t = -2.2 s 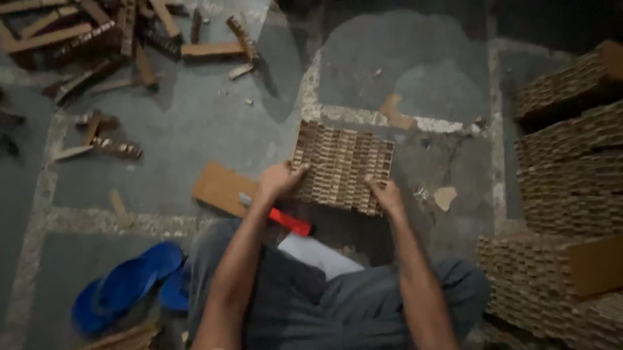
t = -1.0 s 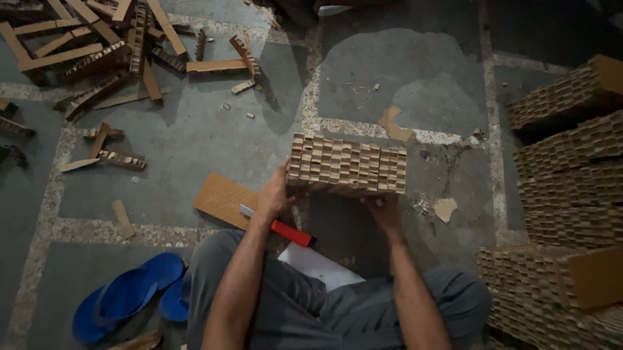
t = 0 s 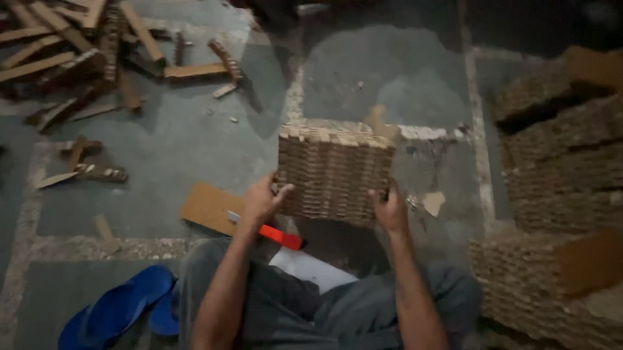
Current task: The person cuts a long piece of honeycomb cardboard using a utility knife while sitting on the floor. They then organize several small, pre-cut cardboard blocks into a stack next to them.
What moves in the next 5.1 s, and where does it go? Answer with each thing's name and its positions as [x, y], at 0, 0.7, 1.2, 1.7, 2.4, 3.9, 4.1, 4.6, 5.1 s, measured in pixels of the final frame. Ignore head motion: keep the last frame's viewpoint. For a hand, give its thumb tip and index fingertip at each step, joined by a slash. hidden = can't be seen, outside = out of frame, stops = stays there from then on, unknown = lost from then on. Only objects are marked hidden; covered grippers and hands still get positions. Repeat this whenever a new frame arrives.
stack of honeycomb cardboard blocks: [335, 175] [519, 182] outside outside outside hidden hidden hidden hidden
orange utility knife: [278, 236] [278, 236] [278, 236] [278, 236] [278, 236] [255, 197] [275, 193] [297, 174] [318, 174]
left hand: [290, 190]/[277, 173] [401, 176]/[400, 181] [552, 232]/[539, 234] [553, 258]/[552, 234] [495, 247]/[502, 203] outside outside unknown
right hand: [370, 192]/[382, 178] [540, 236]/[558, 213] outside outside outside [254, 213]/[267, 189] [272, 208]/[287, 186] [294, 189]/[308, 165] [311, 181]/[322, 168]

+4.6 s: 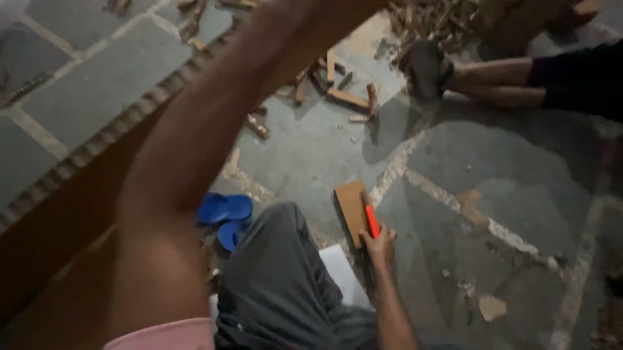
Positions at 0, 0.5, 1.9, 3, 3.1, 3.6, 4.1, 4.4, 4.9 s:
orange utility knife: [372, 221] [388, 232] [388, 245] [413, 224] [406, 228] [390, 254] [385, 224] [386, 223] [387, 217]
long honeycomb cardboard panel: hidden hidden [212, 160] [219, 173] [217, 177] [220, 170] [217, 167] [211, 164] [217, 167]
flat brown cardboard pad: [352, 212] [352, 212] [352, 212] [352, 212] [365, 230] [360, 241] [351, 241] stops
right hand: [360, 232]/[382, 222] [378, 234]/[392, 232] [373, 252]/[391, 247] [393, 229]/[406, 221] [390, 232]/[400, 229] [380, 253]/[389, 256] [379, 242]/[393, 220] stops

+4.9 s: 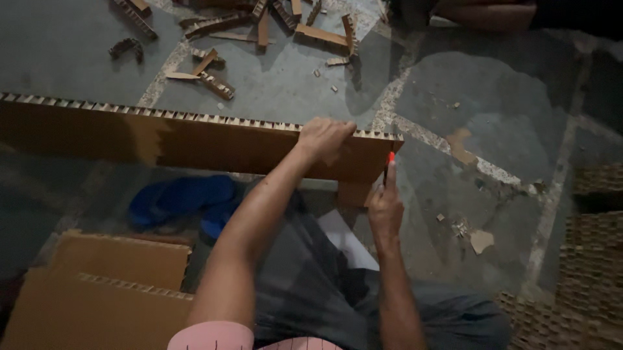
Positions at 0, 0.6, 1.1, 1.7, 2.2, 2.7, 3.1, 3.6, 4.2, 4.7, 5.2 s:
orange utility knife: [389, 165] [403, 194] [412, 193] [408, 139] [395, 181] [382, 168] [382, 162] [361, 195] [386, 179] [379, 172] [370, 189]
long honeycomb cardboard panel: [185, 141] [170, 143] [122, 139] [167, 146] [210, 146] [210, 144] [215, 148] [192, 145] [213, 147] [215, 147] [218, 136]
small rectangular cardboard block: hidden hidden hidden hidden hidden hidden hidden [396, 146] [437, 128] stops
left hand: [340, 152]/[346, 134] [337, 153]/[345, 135] [337, 151]/[343, 134] [332, 164]/[337, 147] [353, 147]/[351, 136] [354, 148]/[352, 132] [354, 145]/[352, 132] [351, 136]/[353, 132] [354, 148]/[356, 136] [355, 149]/[358, 132] [359, 127]/[367, 118]
right hand: [380, 188]/[393, 164] [391, 202]/[401, 196] [398, 190]/[419, 193] [393, 155]/[400, 146] [384, 202]/[402, 179] [376, 192]/[388, 166] [375, 186]/[387, 159] [360, 215]/[369, 192] [375, 199]/[395, 173] [372, 192]/[386, 165] [365, 201]/[375, 178]

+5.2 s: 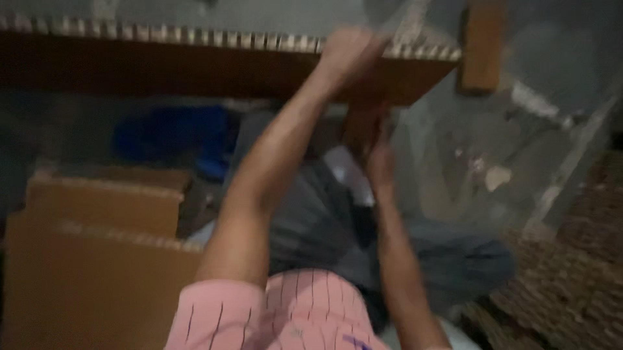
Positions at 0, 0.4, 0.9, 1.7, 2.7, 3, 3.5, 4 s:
orange utility knife: [378, 131] [409, 143] [400, 119] [390, 104] [413, 149] [392, 146] [387, 145] [397, 160]
long honeycomb cardboard panel: [200, 66] [164, 86] [189, 79] [191, 76] [168, 92] [166, 95] [156, 96] [168, 104]
small rectangular cardboard block: [421, 76] [522, 138] stops
left hand: [371, 56]/[381, 44] [344, 80]/[349, 64] [360, 81]/[361, 67] [363, 82]/[362, 63] [369, 86]/[374, 72] [374, 95]/[377, 76] [376, 97]/[376, 80] [355, 106]/[353, 87]
right hand: [370, 145]/[384, 119] [398, 150]/[420, 128] [386, 140]/[414, 110] [378, 130]/[400, 97] [404, 145]/[422, 127] [388, 142]/[405, 128] [379, 131]/[398, 121] [386, 161]/[394, 150]

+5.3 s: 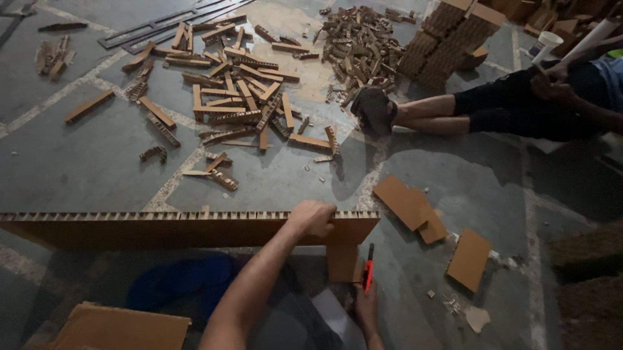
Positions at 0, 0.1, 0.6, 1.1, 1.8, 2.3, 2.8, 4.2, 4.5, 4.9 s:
orange utility knife: [368, 274] [370, 273] [382, 266] [355, 252] [350, 248] [341, 291] [366, 280] [349, 255] [350, 252] [352, 246]
long honeycomb cardboard panel: [190, 230] [191, 230] [201, 232] [204, 237] [200, 238] [184, 242] [176, 239] [206, 239] stops
small rectangular cardboard block: hidden hidden hidden hidden hidden [358, 239] [414, 206] stops
right hand: [358, 280]/[367, 270] [360, 279]/[370, 270] [371, 282]/[389, 263] [350, 275]/[360, 248] [347, 271]/[355, 243] [336, 301]/[338, 293] [361, 293]/[372, 272] [345, 277]/[355, 251] [343, 275]/[354, 249] [342, 271]/[354, 243]

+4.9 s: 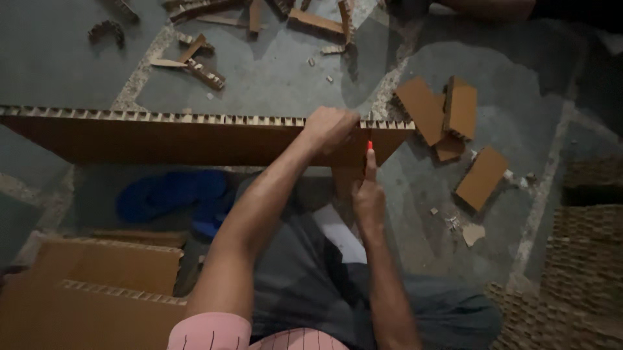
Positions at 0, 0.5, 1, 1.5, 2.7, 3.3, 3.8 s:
orange utility knife: [370, 152] [351, 182] [407, 190] [369, 160] [357, 190] [383, 200] [366, 155]
long honeycomb cardboard panel: [204, 140] [187, 137] [228, 140] [234, 140] [211, 145] [261, 139] [260, 143]
small rectangular cardboard block: hidden [385, 142] [423, 145] stops
left hand: [350, 136]/[348, 125] [348, 135]/[345, 127] [333, 133]/[335, 123] [341, 136]/[343, 124] stops
right hand: [356, 178]/[373, 149] [351, 197]/[356, 174] [395, 199]/[420, 179] [360, 181]/[376, 155] [351, 197]/[356, 179] [374, 207]/[389, 190] [359, 177]/[374, 148]

